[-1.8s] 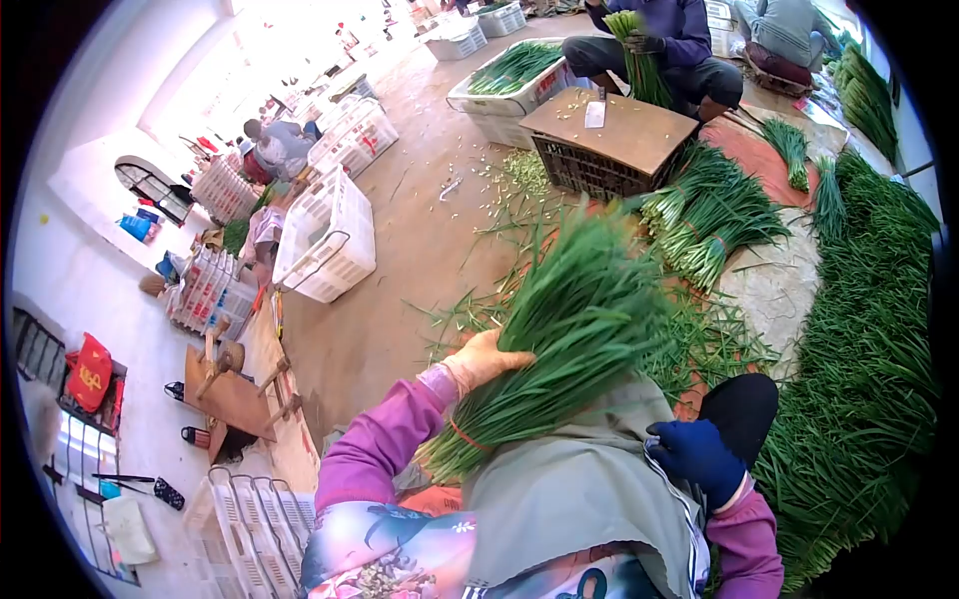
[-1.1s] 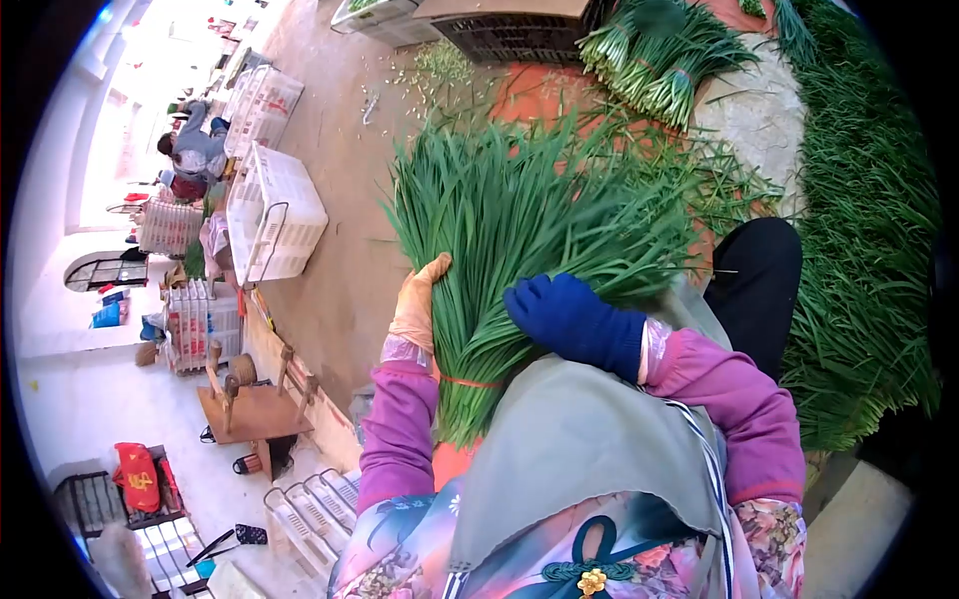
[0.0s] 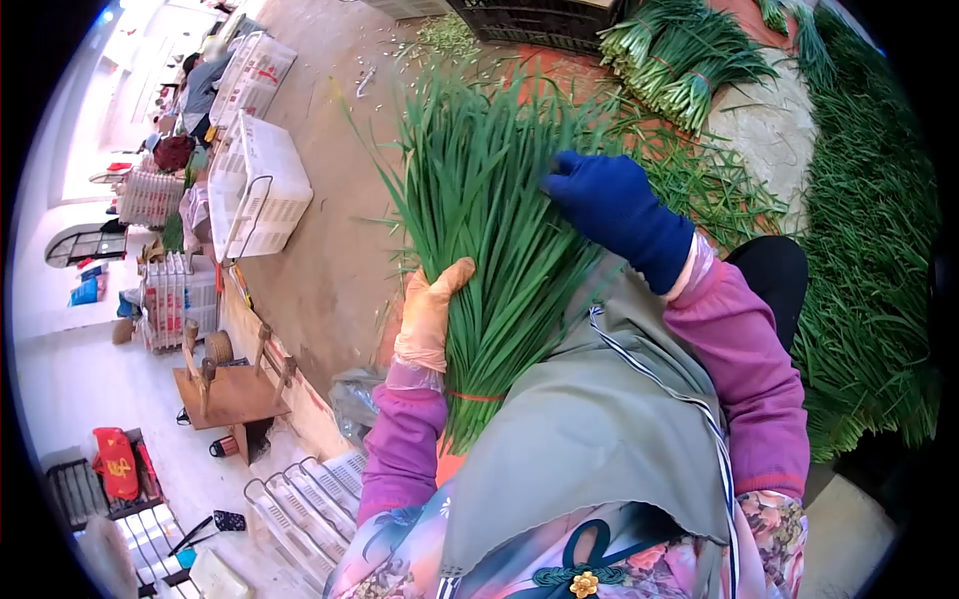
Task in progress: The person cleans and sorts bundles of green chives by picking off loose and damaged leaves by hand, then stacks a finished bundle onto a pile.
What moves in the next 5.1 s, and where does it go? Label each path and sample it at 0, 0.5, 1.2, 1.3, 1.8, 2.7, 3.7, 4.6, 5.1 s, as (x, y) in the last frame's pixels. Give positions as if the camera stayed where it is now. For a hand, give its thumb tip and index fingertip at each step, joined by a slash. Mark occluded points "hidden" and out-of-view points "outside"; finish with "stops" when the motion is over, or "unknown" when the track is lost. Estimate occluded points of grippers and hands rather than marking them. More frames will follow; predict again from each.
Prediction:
banded bundle of green chives: (491, 247) (510, 260) (511, 265) (508, 270) (520, 265) (528, 241) (515, 257) (496, 246) (503, 253)
left hand: (466, 262)/(468, 248) (493, 271)/(489, 249) (495, 274)/(447, 212) (474, 271)/(436, 218) (460, 269)/(465, 257) (299, 282)/(265, 256) (450, 289)/(449, 271) (450, 318)/(445, 289) (456, 306)/(456, 282)
right hand: (569, 188)/(545, 175) (460, 191)/(437, 159) (500, 221)/(485, 207) (495, 223)/(472, 207) (489, 216)/(472, 179) (475, 307)/(482, 294) (515, 348)/(492, 331) (563, 75)/(544, 43) (629, 136)/(621, 109)

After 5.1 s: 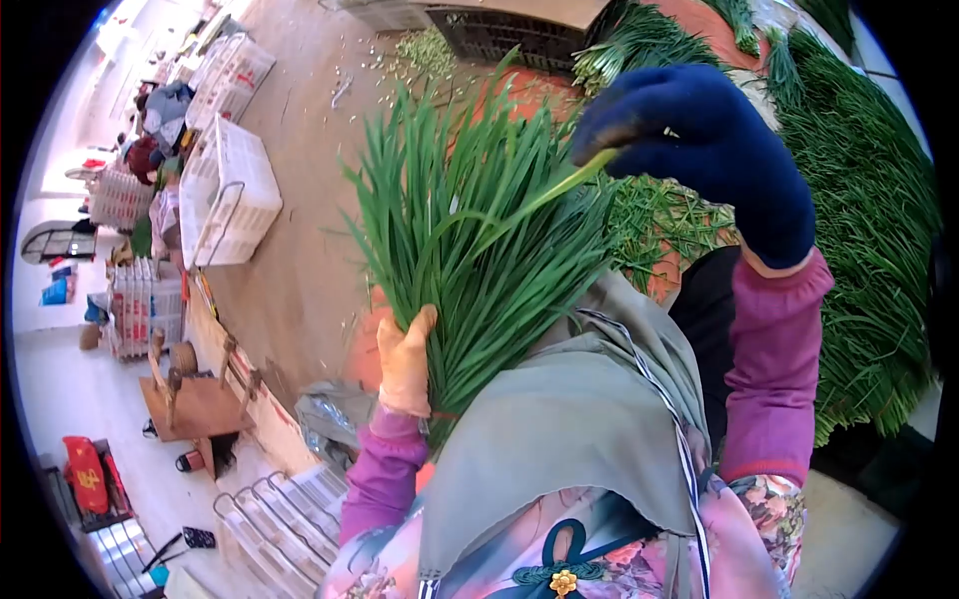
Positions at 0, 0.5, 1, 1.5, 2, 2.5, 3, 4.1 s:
banded bundle of green chives: (477, 262) (476, 269) (494, 270) (501, 271) (503, 267) (472, 267) (478, 260) (474, 267)
yellow-tipped chive leaf: (542, 198) (517, 290) (531, 294) (490, 427) hidden hidden hidden hidden
left hand: (430, 313)/(430, 290) (437, 301)/(432, 278) (457, 300)/(449, 278) (454, 289)/(439, 273) (476, 321)/(407, 254) (418, 290)/(409, 270) (420, 294)/(411, 274) (426, 297)/(419, 277)
right hand: (604, 151)/(598, 127) (595, 294)/(581, 293) (554, 279)/(554, 274) (512, 447)/(512, 437) (677, 274)/(685, 228) (506, 332)/(473, 311) (527, 349)/(493, 314) (536, 292)/(539, 291)

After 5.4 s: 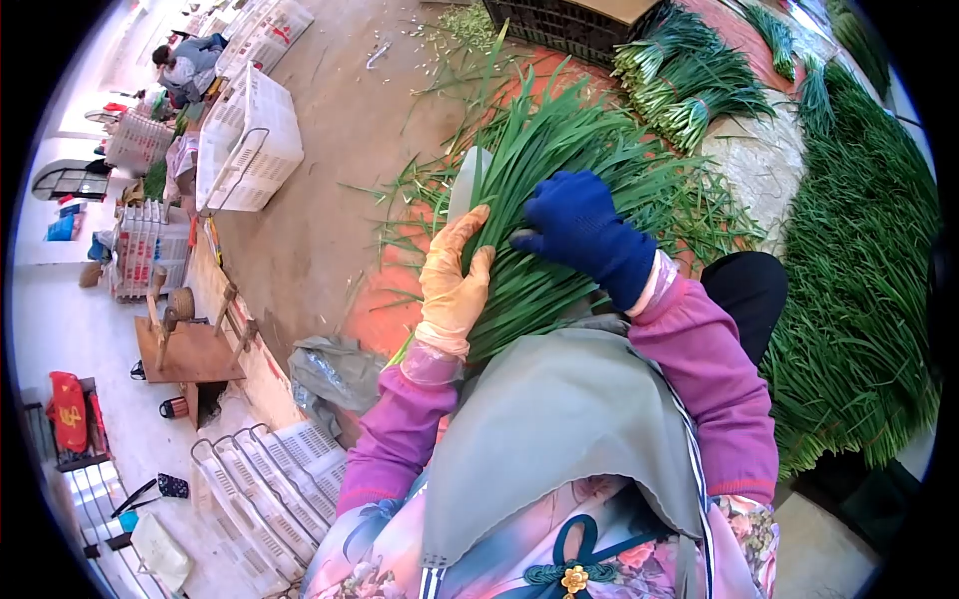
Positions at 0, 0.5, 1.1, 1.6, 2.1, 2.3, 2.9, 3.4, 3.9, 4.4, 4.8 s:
banded bundle of green chives: (539, 240) (547, 223) (512, 219) (511, 220) (503, 213) (509, 208) (517, 214) (519, 213) (515, 205) (527, 211) (526, 211)
left hand: (490, 253)/(484, 214) (486, 246)/(480, 211) (482, 243)/(434, 191) (451, 236)/(447, 222) (454, 234)/(448, 219) (460, 240)/(420, 204) (502, 266)/(512, 235) (510, 269)/(516, 235) (512, 270)/(521, 235) (510, 271)/(517, 226) (515, 275)/(525, 230)
right hand: (522, 239)/(539, 218) (505, 225)/(514, 218) (556, 279)/(549, 227) (524, 308)/(501, 280) (512, 259)/(512, 216) (504, 293)/(494, 249) (521, 302)/(522, 284) (602, 172)/(606, 138) (551, 203)/(542, 174) (633, 144)/(633, 122) (551, 313)/(540, 285)

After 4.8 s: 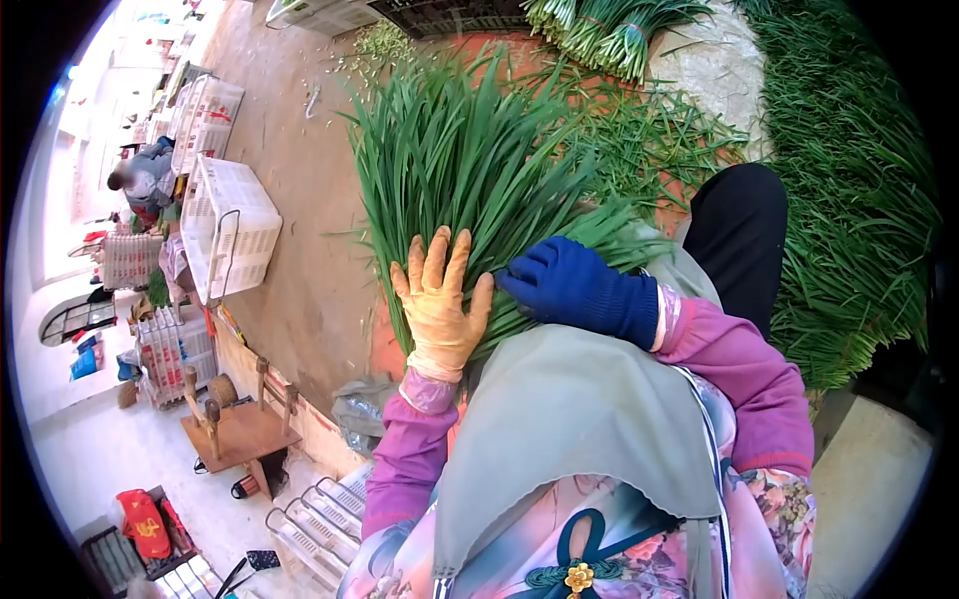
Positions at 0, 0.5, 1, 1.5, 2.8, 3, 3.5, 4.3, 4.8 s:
banded bundle of green chives: (468, 213) (470, 215) (468, 212) (469, 208) (477, 200) (484, 203) (485, 206) (485, 220) (495, 224)
right hand: (532, 303)/(509, 280) (531, 239)/(527, 212) (524, 267)/(518, 243) (504, 263)/(512, 250) (480, 232)/(474, 220) (460, 276)/(455, 267) (556, 137)/(548, 113) (593, 117)/(572, 79) (540, 79)/(509, 52)

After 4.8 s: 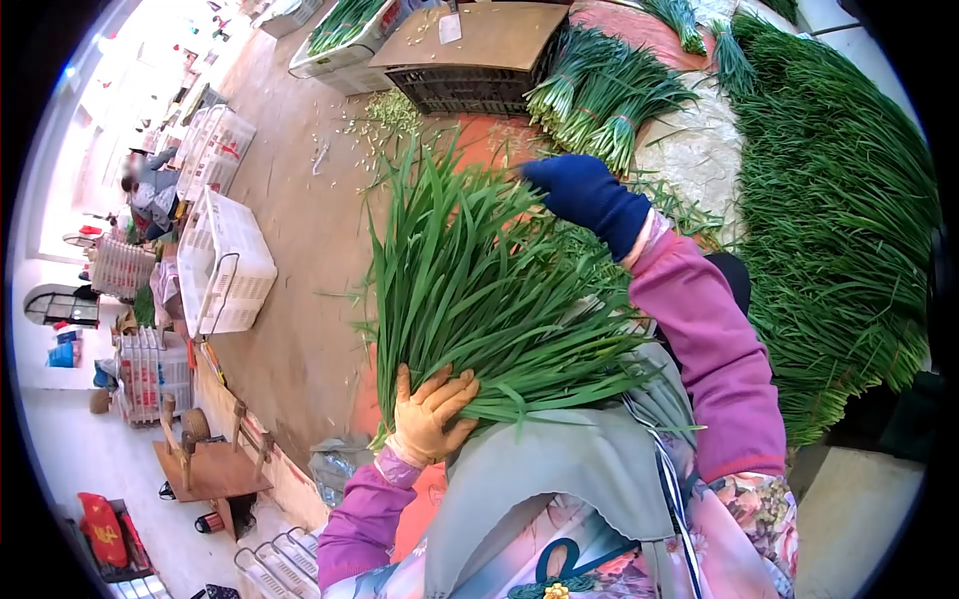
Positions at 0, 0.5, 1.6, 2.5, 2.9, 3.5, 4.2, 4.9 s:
banded bundle of green chives: (487, 311) (475, 311) (478, 305) (476, 308) (478, 308) (475, 305) (482, 325) (472, 285)
left hand: (471, 419)/(475, 383) (467, 426)/(471, 391) (470, 421)/(474, 384) (479, 419)/(482, 380) (484, 413)/(487, 375) (496, 408)/(498, 368) (451, 416)/(392, 351) (444, 347)/(385, 284)
right hand: (537, 185)/(513, 158) (610, 98)/(579, 108) (532, 199)/(510, 141) (514, 242)/(521, 234) (581, 177)/(572, 138) (552, 159)/(543, 137) (561, 287)/(532, 261) (598, 299)/(594, 281)

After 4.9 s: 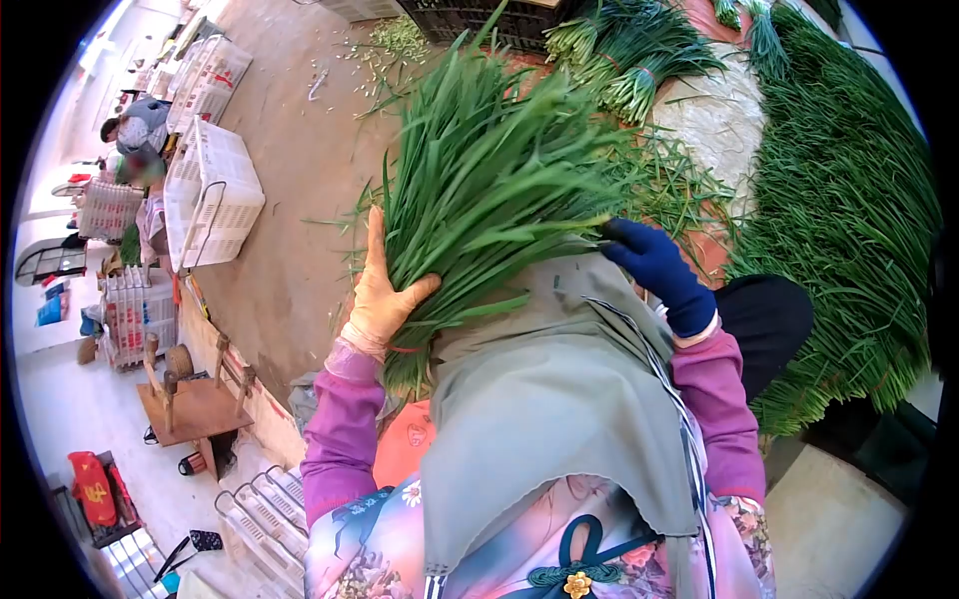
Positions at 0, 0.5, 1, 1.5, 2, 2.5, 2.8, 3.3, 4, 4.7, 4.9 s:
banded bundle of green chives: (472, 217) (451, 215) (458, 216) (469, 216) (473, 218) (469, 222) (476, 213) stops
left hand: (436, 283)/(376, 210) (429, 273)/(380, 213) (442, 271)/(375, 209) (451, 278)/(379, 213) (460, 282)/(381, 214) (461, 281)/(386, 212) (455, 281)/(387, 214) (460, 279)/(393, 211) (461, 281)/(391, 210) (461, 282)/(390, 210) (444, 271)/(392, 205)
right hand: (607, 248)/(604, 229) (559, 288)/(559, 275) (547, 202)/(540, 176) (531, 148)/(546, 165) (534, 160)/(517, 132) (481, 224)/(471, 219) (470, 279)/(458, 262) (587, 109)/(589, 80) (588, 186)/(579, 153) (622, 76)/(604, 68) (636, 94)/(630, 83)

